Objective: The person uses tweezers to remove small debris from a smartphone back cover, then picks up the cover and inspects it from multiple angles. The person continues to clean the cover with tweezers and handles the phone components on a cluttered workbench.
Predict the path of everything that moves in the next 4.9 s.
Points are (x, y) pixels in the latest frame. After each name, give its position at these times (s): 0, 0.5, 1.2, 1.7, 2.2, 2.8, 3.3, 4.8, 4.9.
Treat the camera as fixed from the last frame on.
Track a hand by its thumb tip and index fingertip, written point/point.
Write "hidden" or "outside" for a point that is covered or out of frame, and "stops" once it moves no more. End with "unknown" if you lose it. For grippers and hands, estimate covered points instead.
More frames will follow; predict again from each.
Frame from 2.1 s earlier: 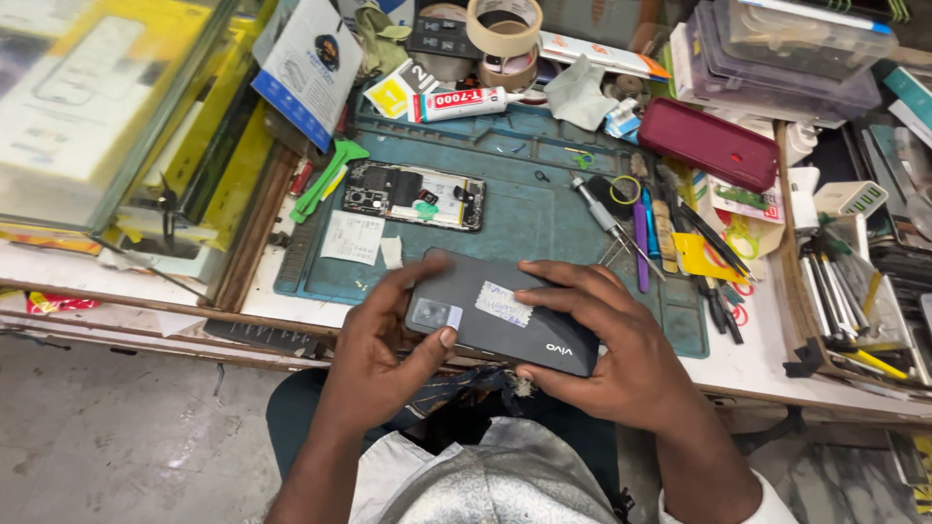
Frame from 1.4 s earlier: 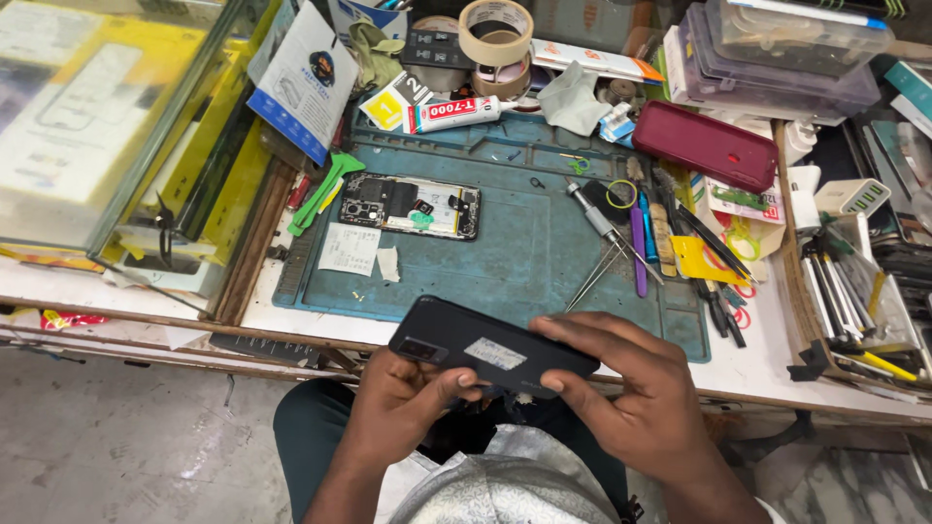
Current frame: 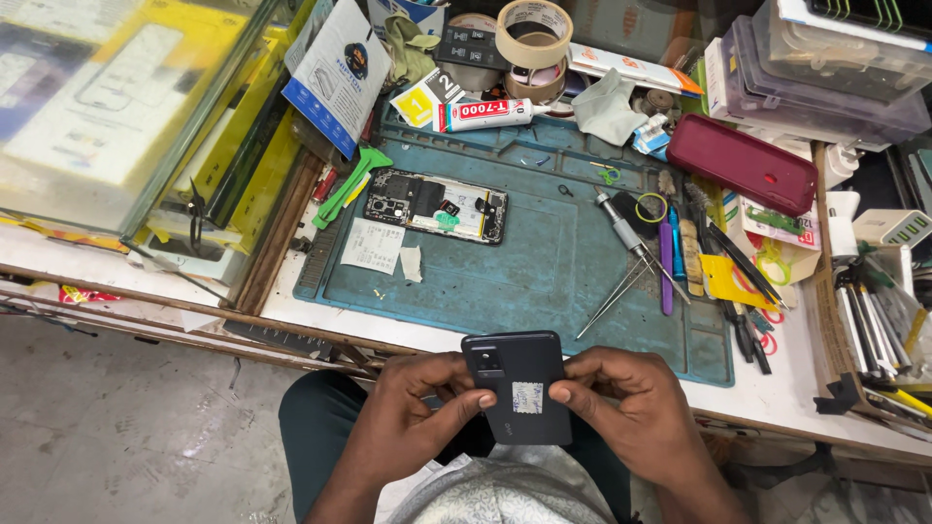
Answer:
black Vivo back cover with sticker: (518, 387) (517, 391) (479, 371) (471, 361) (458, 355) (447, 370) (464, 331) (519, 345) (520, 348)
black hollow phone frame: hidden hidden hidden (483, 364) (464, 356) (447, 370) (470, 330) hidden hidden
left hand: (492, 398)/(495, 378) (486, 391)/(490, 356) (459, 365)/(438, 320) (476, 393)/(457, 335) (462, 405)/(446, 320) (407, 408)/(453, 314) (464, 380)/(452, 302) (502, 351)/(493, 311) (503, 353)/(494, 312)
right hand: (559, 391)/(558, 386) (555, 403)/(560, 395) (503, 425)/(506, 385) (491, 424)/(494, 382) (471, 445)/(479, 399) (456, 471)/(485, 349) (479, 432)/(484, 345) (564, 351)/(549, 329) (562, 351)/(547, 335)

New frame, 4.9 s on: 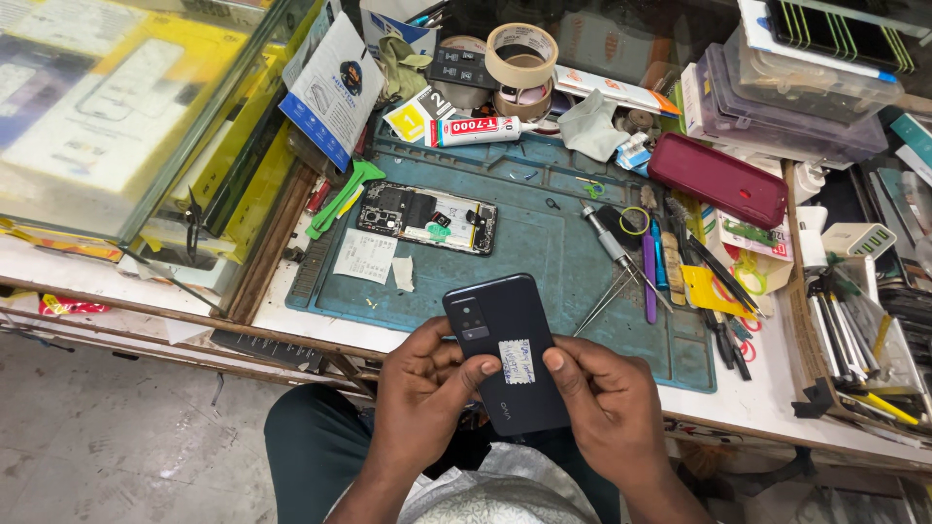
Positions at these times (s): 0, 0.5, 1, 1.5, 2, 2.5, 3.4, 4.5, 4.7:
black Vivo back cover with sticker: (508, 355) (525, 373) (540, 375) (540, 370) (534, 361) (527, 340) (530, 326) (522, 343) (518, 345)
left hand: (492, 360)/(483, 320) (505, 377)/(504, 332) (510, 386)/(502, 317) (512, 389)/(502, 319) (507, 374)/(496, 314) (499, 342)/(492, 294) (523, 370)/(505, 290) (529, 391)/(473, 242) (519, 389)/(477, 249)
right hand: (549, 357)/(535, 343) (563, 355)/(553, 332) (581, 343)/(564, 327) (572, 346)/(565, 314) (554, 370)/(571, 313) (532, 410)/(547, 312) (527, 413)/(548, 304) (550, 431)/(535, 324) (548, 426)/(537, 338)

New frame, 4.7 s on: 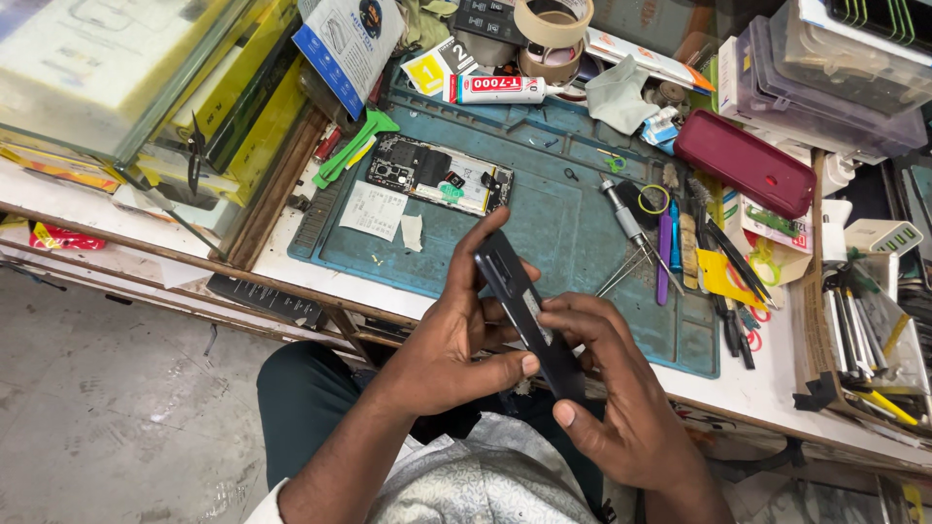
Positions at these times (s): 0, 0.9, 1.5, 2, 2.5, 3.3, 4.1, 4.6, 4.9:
black Vivo back cover with sticker: (530, 317) (491, 301) (503, 301) (506, 298) (492, 298) (486, 308) (479, 309) stops
black hollow phone frame: (524, 320) (486, 307) (498, 304) (504, 299) (487, 303) hidden hidden hidden hidden
left hand: (528, 364)/(494, 212) (493, 313)/(449, 215) (493, 301)/(452, 202) (463, 250)/(465, 226) (441, 248)/(460, 228) (497, 307)/(495, 270) (508, 352)/(513, 274) (502, 353)/(510, 298) (496, 337)/(503, 308)
right hand: (557, 404)/(550, 313) (549, 378)/(540, 328) (558, 375)/(548, 325) (550, 372)/(555, 327) (551, 368)/(572, 354) (543, 386)/(552, 378) (566, 363)/(548, 337) (561, 372)/(550, 336) (559, 374)/(550, 337)

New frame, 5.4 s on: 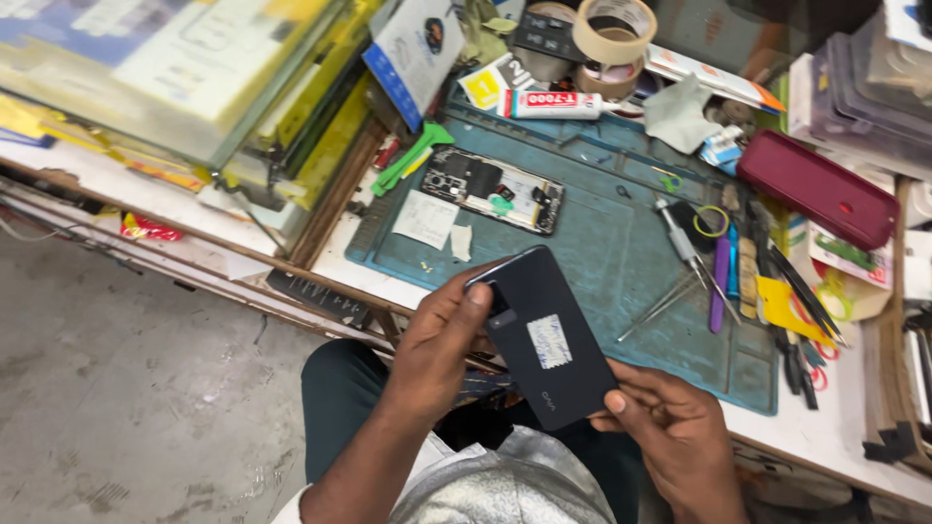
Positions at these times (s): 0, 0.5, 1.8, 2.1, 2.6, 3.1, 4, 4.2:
black Vivo back cover with sticker: (542, 338) (549, 342) (544, 359) (544, 363) (535, 365) (534, 361) (551, 343) (559, 339)
left hand: (479, 290)/(515, 272) (498, 308)/(534, 269) (494, 314)/(505, 306) (497, 321)/(509, 311) (482, 307)/(498, 303) (465, 299)/(480, 291) (473, 292)/(503, 271) (481, 288)/(503, 281)
right hand: (616, 396)/(604, 363) (621, 395)/(611, 367) (618, 421)/(622, 383) (615, 420)/(619, 383) (609, 424)/(612, 385) (614, 418)/(612, 393) (633, 383)/(633, 346) (635, 372)/(644, 331)

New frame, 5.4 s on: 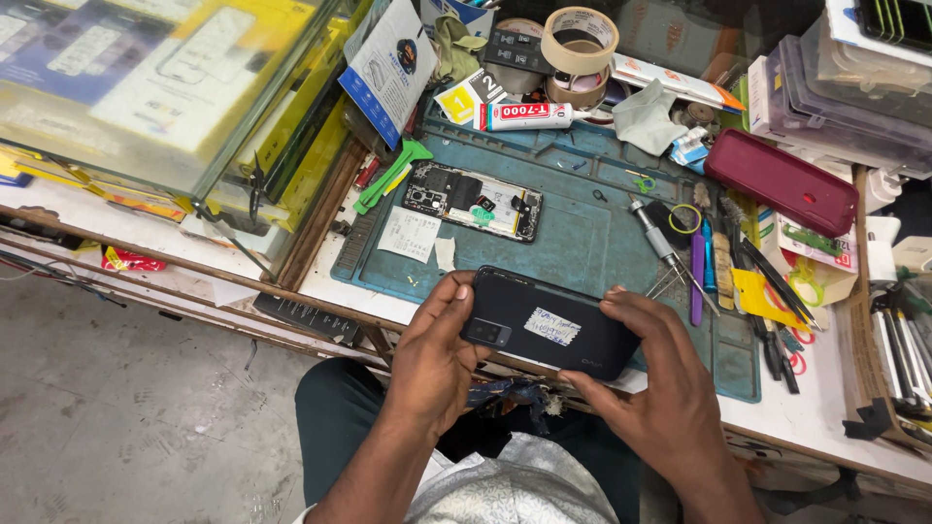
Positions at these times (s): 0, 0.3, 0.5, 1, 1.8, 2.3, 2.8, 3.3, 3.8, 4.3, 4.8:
black Vivo back cover with sticker: (553, 325) (569, 325) (617, 304) (625, 292) (587, 333) (508, 432) (509, 431) (484, 428) (475, 463) (478, 467) (483, 469)
black hollow phone frame: (550, 320) (500, 293) (470, 258) (484, 201) (474, 210) stops
left hand: (462, 288)/(491, 282) (455, 279)/(484, 269) (433, 244)/(460, 227) (428, 188)/(424, 134) (512, 320)/(513, 278) (512, 397)/(516, 368) (522, 407)/(516, 383) (477, 369)/(506, 358) (439, 374)/(518, 440) (473, 393)/(533, 448) (480, 401)/(543, 443)
right hand: (567, 379)/(609, 304) (581, 384)/(632, 302) (613, 368)/(683, 294) (618, 349)/(682, 289) (583, 382)/(652, 321) (550, 417)/(550, 375) (565, 395)/(556, 386) (542, 407)/(537, 400) (501, 394)/(504, 380) (506, 399)/(515, 395) (524, 402)/(518, 391)

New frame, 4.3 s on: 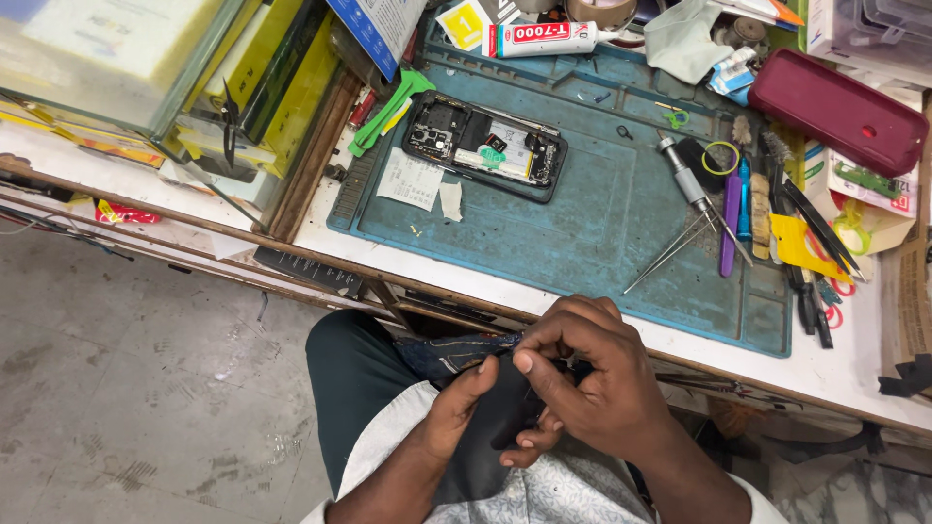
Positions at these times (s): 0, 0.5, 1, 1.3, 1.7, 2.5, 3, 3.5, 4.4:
black Vivo back cover with sticker: (489, 429) (495, 431) (501, 430) (502, 431) (501, 432) (500, 437) (496, 430) (502, 433) (542, 385)
left hand: (484, 352)/(548, 409) (492, 362)/(558, 403) (493, 364)/(558, 401) (493, 358)/(555, 409) (493, 359)/(557, 406) (502, 352)/(553, 405) (476, 342)/(572, 314) (485, 348)/(569, 389) (446, 348)/(578, 363)
right hand: (519, 361)/(530, 357) (539, 364)/(532, 352) (544, 367)/(531, 357) (532, 363)/(529, 358) (536, 362)/(527, 358) (541, 362)/(555, 351) (611, 325)/(631, 332) (543, 362)/(544, 356) (617, 330)/(617, 326)

